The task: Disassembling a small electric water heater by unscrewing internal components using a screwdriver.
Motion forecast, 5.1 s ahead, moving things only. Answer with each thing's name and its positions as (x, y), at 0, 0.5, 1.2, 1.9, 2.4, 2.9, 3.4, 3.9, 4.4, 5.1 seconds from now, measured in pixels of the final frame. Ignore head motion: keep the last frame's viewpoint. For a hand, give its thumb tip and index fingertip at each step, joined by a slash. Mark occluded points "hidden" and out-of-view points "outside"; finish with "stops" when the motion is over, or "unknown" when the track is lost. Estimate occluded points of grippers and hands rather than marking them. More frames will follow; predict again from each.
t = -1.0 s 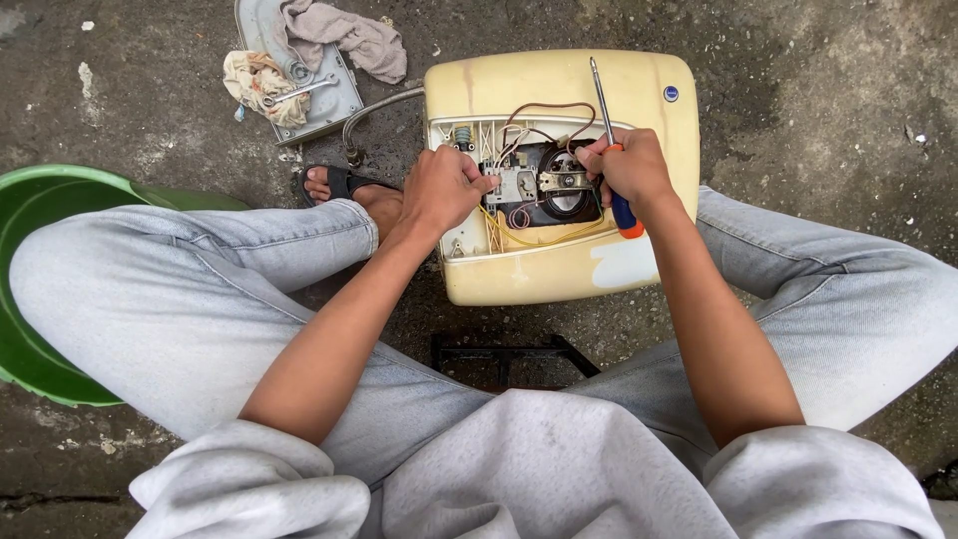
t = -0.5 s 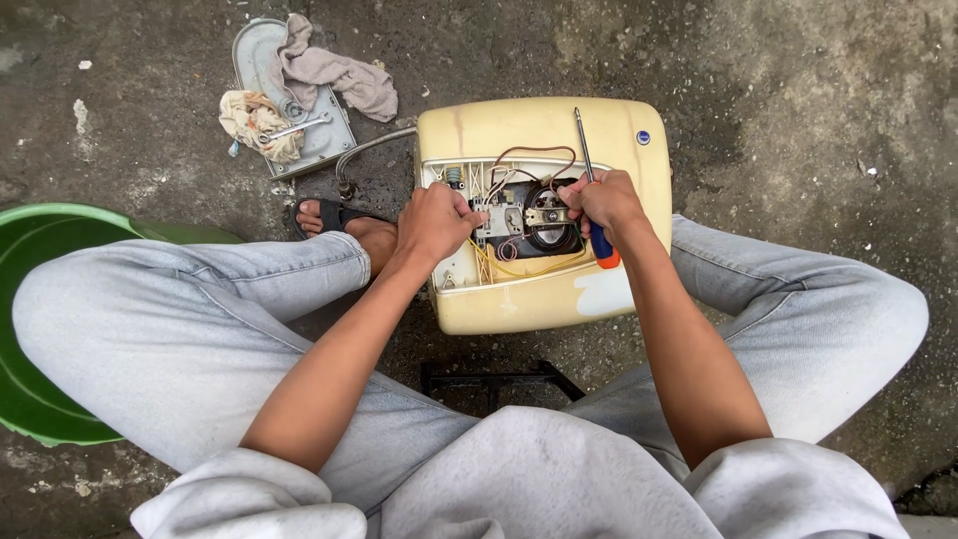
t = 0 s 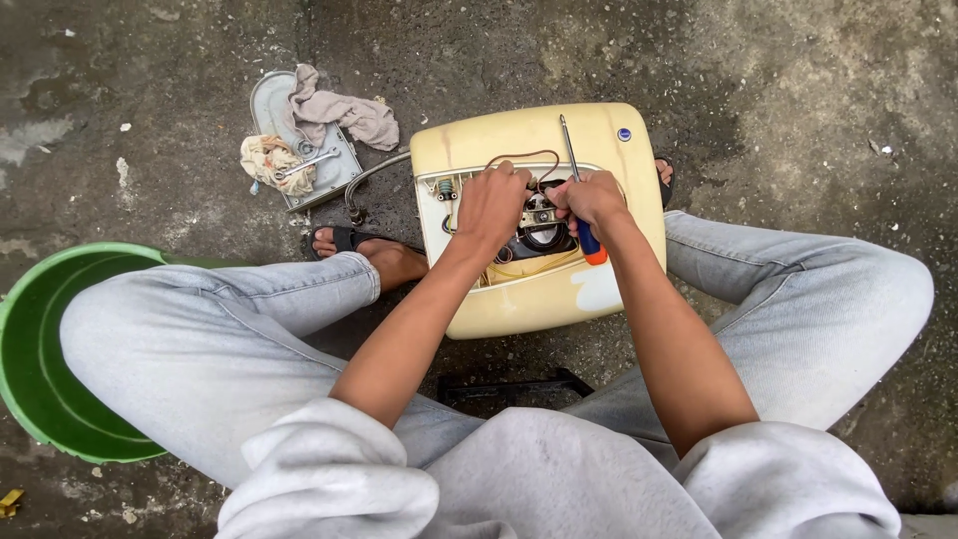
screwdriver with blue and orange handle: (579, 190) (574, 187) (574, 185) (572, 184) (568, 187) (573, 189) (597, 193) (602, 257) (603, 261) (605, 244)
left hand: (519, 192)/(518, 186) (516, 197)/(508, 205) (524, 192)/(521, 200) (518, 200)/(514, 207) (541, 231)/(519, 197) (555, 239)/(526, 189) (513, 246)/(505, 210) (478, 245)/(477, 220) (387, 201)/(374, 183) (325, 189)/(317, 195)
right hand: (555, 198)/(555, 198) (552, 195)/(551, 196) (553, 194)/(551, 195) (551, 193)/(549, 196) (549, 194)/(547, 197) (552, 198)/(549, 199) (572, 200)/(571, 192) (586, 263)/(586, 245) (586, 271)/(588, 250) (584, 252)/(582, 232)

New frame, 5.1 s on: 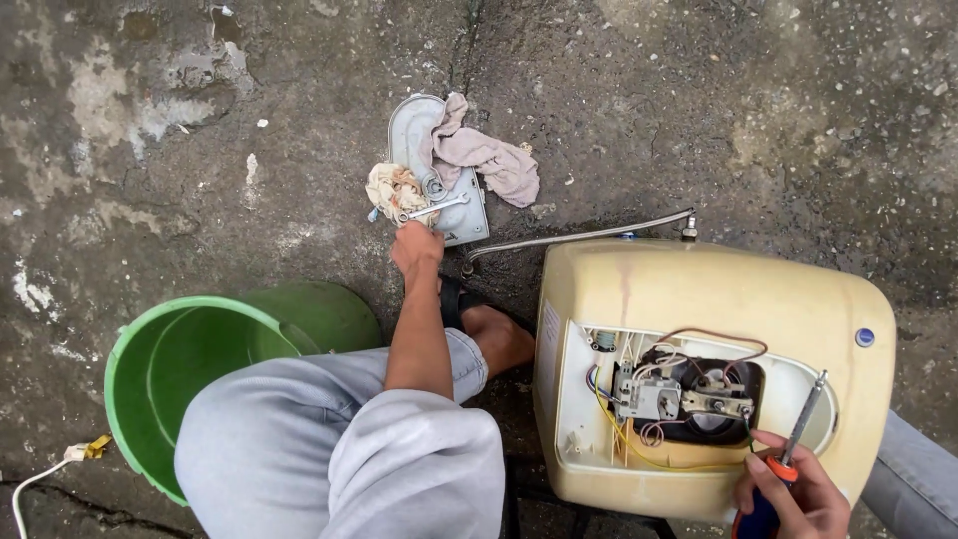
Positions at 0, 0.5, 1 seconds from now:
left hand: (439, 233)/(429, 236) (463, 231)/(449, 229) (445, 227)/(432, 229)

